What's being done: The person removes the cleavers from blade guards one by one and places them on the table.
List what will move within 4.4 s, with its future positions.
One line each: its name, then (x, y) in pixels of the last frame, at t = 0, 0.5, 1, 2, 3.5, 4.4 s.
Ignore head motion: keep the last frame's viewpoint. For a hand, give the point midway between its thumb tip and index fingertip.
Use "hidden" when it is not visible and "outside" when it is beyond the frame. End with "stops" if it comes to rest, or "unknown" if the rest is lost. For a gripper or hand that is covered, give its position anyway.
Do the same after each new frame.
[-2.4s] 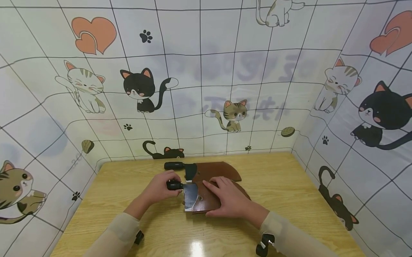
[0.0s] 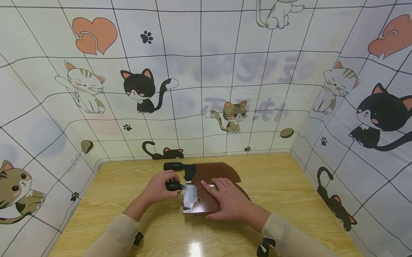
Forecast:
cleaver with black handle: (190, 195) (189, 195) (190, 195) (189, 195) (186, 194) (181, 196)
left hand: (182, 189) (181, 189) (181, 188) (181, 189) (174, 185) (170, 188)

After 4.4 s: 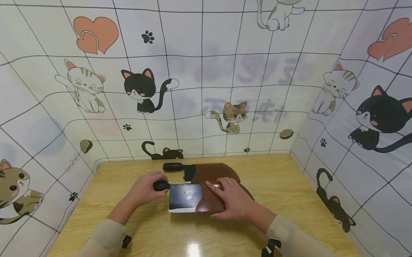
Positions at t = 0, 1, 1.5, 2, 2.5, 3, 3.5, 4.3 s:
cleaver with black handle: (181, 196) (174, 196) (172, 197) (170, 197) (167, 199) (167, 199) (168, 200) (169, 204)
brown leather blade guard: (216, 201) (219, 201) (221, 201) (225, 201) (234, 200) (240, 201) stops
left hand: (170, 188) (163, 187) (160, 188) (158, 189) (155, 191) (154, 191) (155, 193) (157, 197)

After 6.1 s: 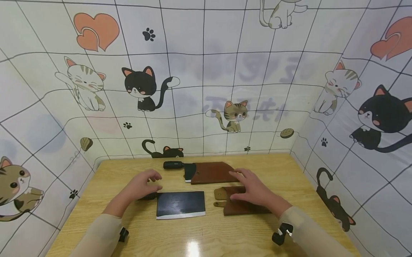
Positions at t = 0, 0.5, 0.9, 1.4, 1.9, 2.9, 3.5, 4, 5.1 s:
left hand: (164, 184) (175, 168) (181, 163) (184, 164) (185, 165) (185, 166) (185, 164) stops
right hand: (232, 185) (221, 174) (215, 170) (205, 172) (203, 173) (200, 173) (200, 171) (202, 169) (203, 171)

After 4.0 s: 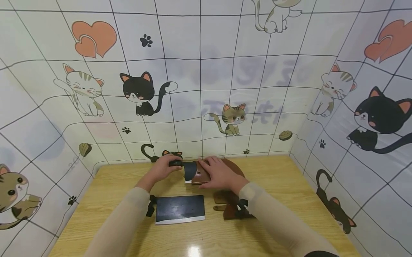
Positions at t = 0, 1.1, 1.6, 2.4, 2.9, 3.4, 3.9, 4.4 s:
brown leather blade guard: (211, 173) (212, 175) (216, 175) (217, 174) (217, 174) (217, 175) (217, 174) (221, 174)
right hand: (201, 173) (202, 175) (206, 175) (207, 174) stops

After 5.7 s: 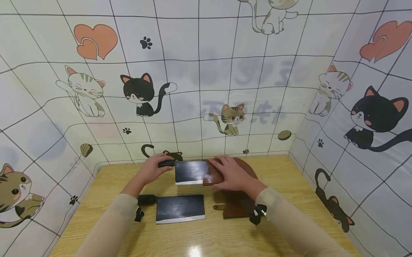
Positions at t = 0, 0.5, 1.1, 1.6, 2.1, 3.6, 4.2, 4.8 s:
cleaver with black handle: (186, 171) (186, 171) (186, 171) (184, 171) (183, 170) (180, 170) (178, 170) (175, 171)
brown leather blade guard: (224, 173) (224, 172) (225, 171) (227, 170) (228, 171) (233, 170) (235, 169) (238, 169)
left hand: (176, 165) (175, 164) (174, 163) (173, 163) (172, 163) (168, 164) (167, 163) (164, 164)
right hand: (212, 174) (213, 174) (213, 172) (215, 171) (215, 171) (221, 170) (222, 169) (226, 168)

